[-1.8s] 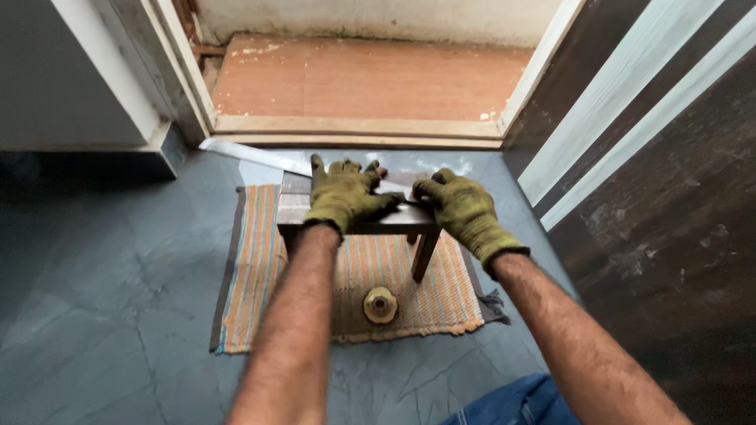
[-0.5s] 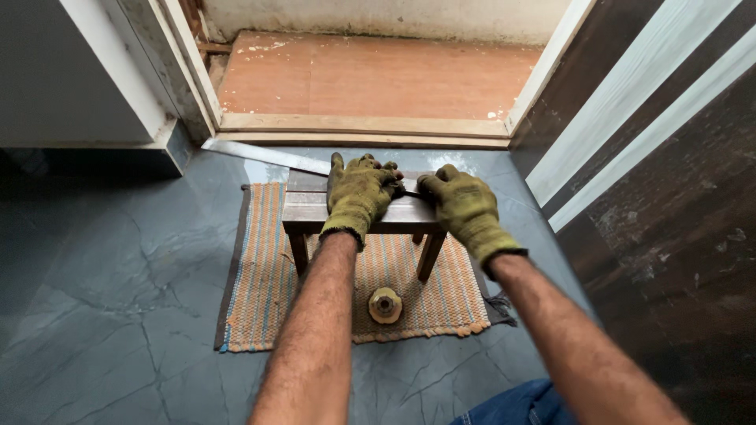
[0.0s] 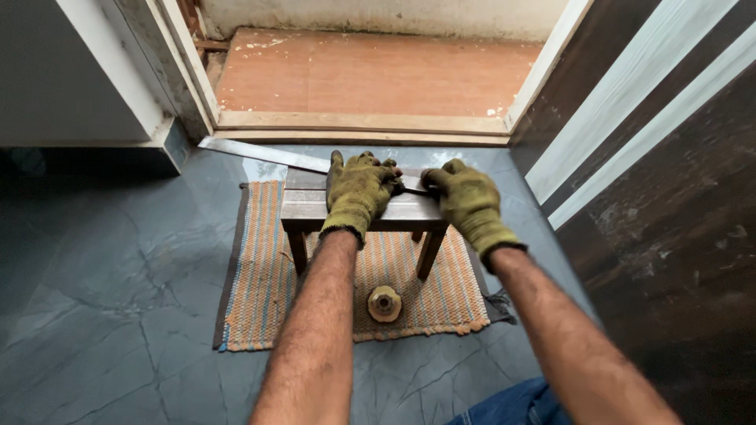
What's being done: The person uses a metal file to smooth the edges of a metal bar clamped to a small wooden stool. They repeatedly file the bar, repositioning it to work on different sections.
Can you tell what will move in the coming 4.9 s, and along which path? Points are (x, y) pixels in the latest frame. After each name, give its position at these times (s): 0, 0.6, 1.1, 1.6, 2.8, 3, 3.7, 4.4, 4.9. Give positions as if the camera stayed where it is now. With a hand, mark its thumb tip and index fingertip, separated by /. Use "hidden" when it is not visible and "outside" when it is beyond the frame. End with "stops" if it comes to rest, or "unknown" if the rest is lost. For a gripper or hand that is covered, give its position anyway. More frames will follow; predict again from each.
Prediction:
long flat metal bar: (311, 163) (312, 163) (312, 162) (324, 153) (340, 139) (344, 138) (356, 136) (361, 147) (362, 142)
small dark sandpaper piece: (428, 192) (428, 193) (416, 192) (412, 216) (389, 220) (395, 224) (393, 220) (390, 216) (389, 213)
left hand: (403, 185)/(398, 171) (404, 187)/(398, 171) (403, 188)/(398, 175) (396, 185)/(395, 178) (394, 172)/(372, 156) (391, 174)/(371, 156) (385, 177)/(376, 156) (385, 171)/(378, 156) (383, 169)/(378, 156)
right hand: (436, 190)/(426, 182) (428, 197)/(424, 184) (424, 200)/(415, 181) (417, 216)/(407, 207) (393, 218)/(395, 212) (395, 216)/(395, 210) (386, 223)/(383, 212) (392, 215)/(386, 201) (389, 211)/(382, 202)

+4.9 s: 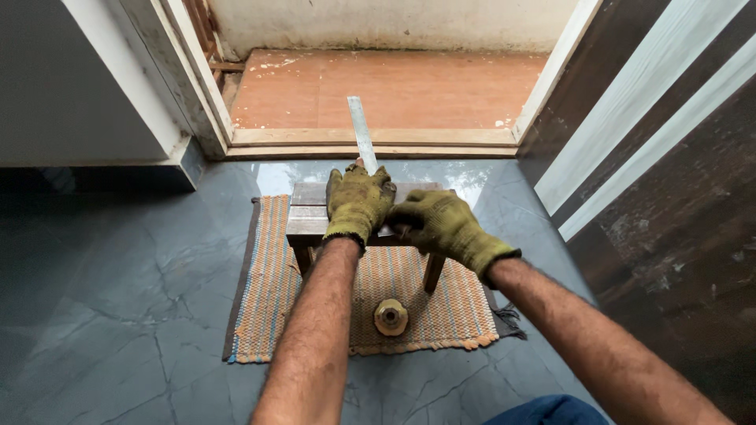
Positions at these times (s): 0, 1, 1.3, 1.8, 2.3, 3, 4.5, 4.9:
right hand: (396, 226)/(388, 217) (387, 236)/(381, 230) (386, 234)/(385, 225) (385, 235)/(379, 224) (391, 229)/(388, 219) (393, 231)/(387, 223) (388, 231)/(374, 225) (381, 234)/(373, 220)

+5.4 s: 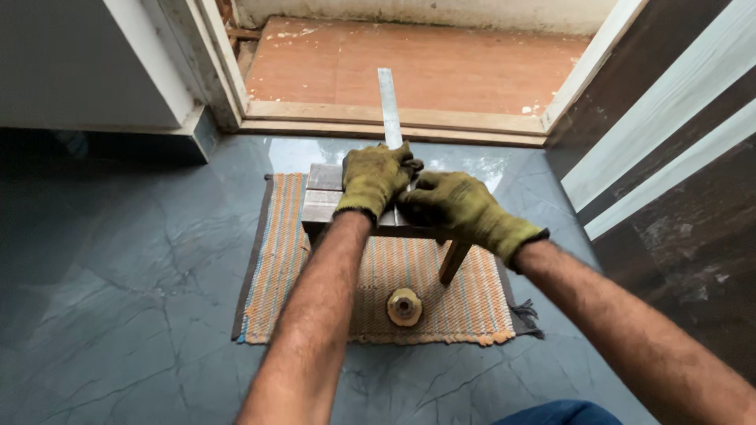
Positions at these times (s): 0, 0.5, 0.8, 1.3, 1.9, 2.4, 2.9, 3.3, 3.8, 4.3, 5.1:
left hand: (419, 167)/(407, 158) (413, 151)/(382, 156) (410, 149)/(382, 153) (413, 149)/(379, 153) (412, 144)/(380, 156) (413, 144)/(380, 148) (412, 145)/(377, 150) (413, 144)/(378, 150) (413, 144)/(378, 150) (411, 146)/(375, 148) (410, 148)/(380, 153)
right hand: (411, 219)/(402, 202) (416, 218)/(410, 206) (414, 215)/(407, 201) (407, 218)/(394, 206) (412, 216)/(405, 207) (408, 221)/(401, 206) (409, 214)/(400, 199) (411, 223)/(401, 217) (414, 221)/(407, 207) (410, 218)/(404, 205) (402, 228)/(394, 217)

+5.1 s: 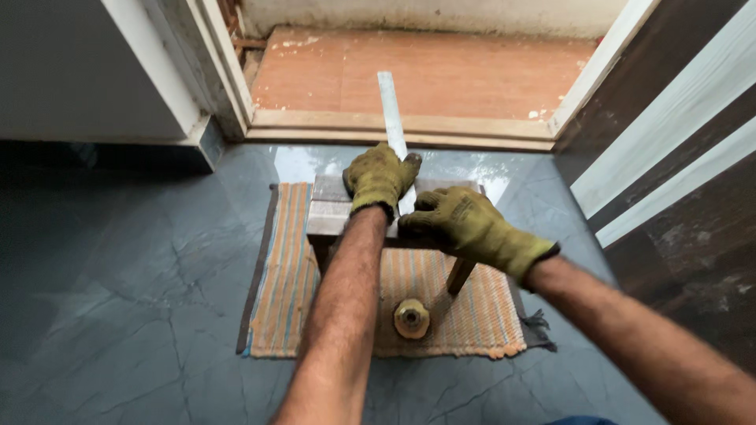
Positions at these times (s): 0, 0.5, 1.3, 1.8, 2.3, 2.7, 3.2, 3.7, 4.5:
right hand: (412, 239)/(405, 228) (455, 283)/(408, 230) (439, 238)/(428, 221) (439, 229)/(431, 213) (415, 237)/(411, 221) (408, 239)/(410, 224) (411, 230)/(407, 221) (404, 227)/(415, 212) (406, 226)/(409, 212)

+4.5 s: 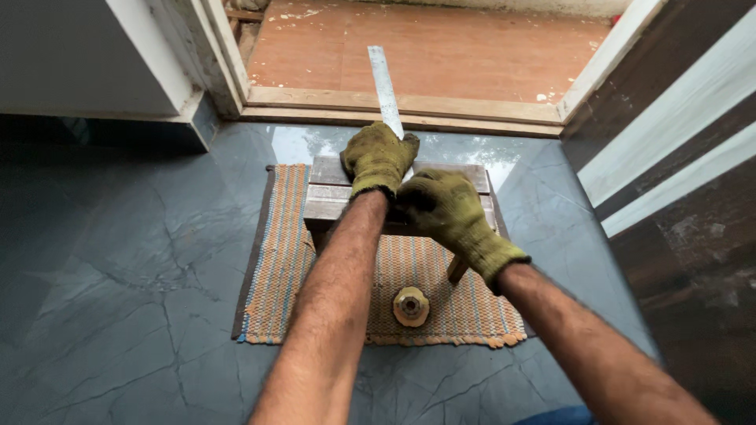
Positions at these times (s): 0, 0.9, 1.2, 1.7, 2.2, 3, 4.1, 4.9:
right hand: (403, 213)/(407, 199) (406, 208)/(408, 200) (408, 209)/(408, 200) (406, 220)/(405, 210) (410, 216)/(410, 203) (416, 224)/(410, 211) (418, 216)/(415, 204) (419, 208)/(419, 201)

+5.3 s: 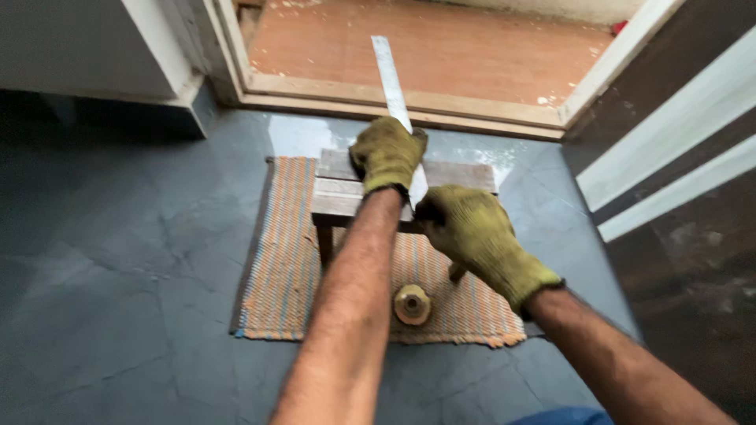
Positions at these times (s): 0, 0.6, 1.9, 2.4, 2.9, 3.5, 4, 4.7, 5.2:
long flat metal bar: (402, 116) (401, 114) (403, 121) (400, 121) (400, 118) (397, 119) (360, 133) (342, 159) (353, 169)
small dark sandpaper piece: (422, 215) (413, 206) (507, 296) hidden hidden hidden hidden (548, 169) (455, 115)
left hand: (425, 132)/(395, 139) (425, 128)/(398, 133) (426, 135)/(397, 139) (426, 132)/(394, 137) (423, 132)/(392, 138) (421, 133)/(388, 139) (427, 159)/(405, 145) (432, 185)/(418, 170) (336, 179)/(317, 175)
right hand: (419, 211)/(420, 205) (413, 198)/(418, 193) (504, 291)/(502, 280) (393, 338)/(375, 306) (425, 208)/(416, 193) (418, 195)/(413, 188) (433, 220)/(433, 205) (539, 180)/(543, 163) (449, 126)/(438, 128)

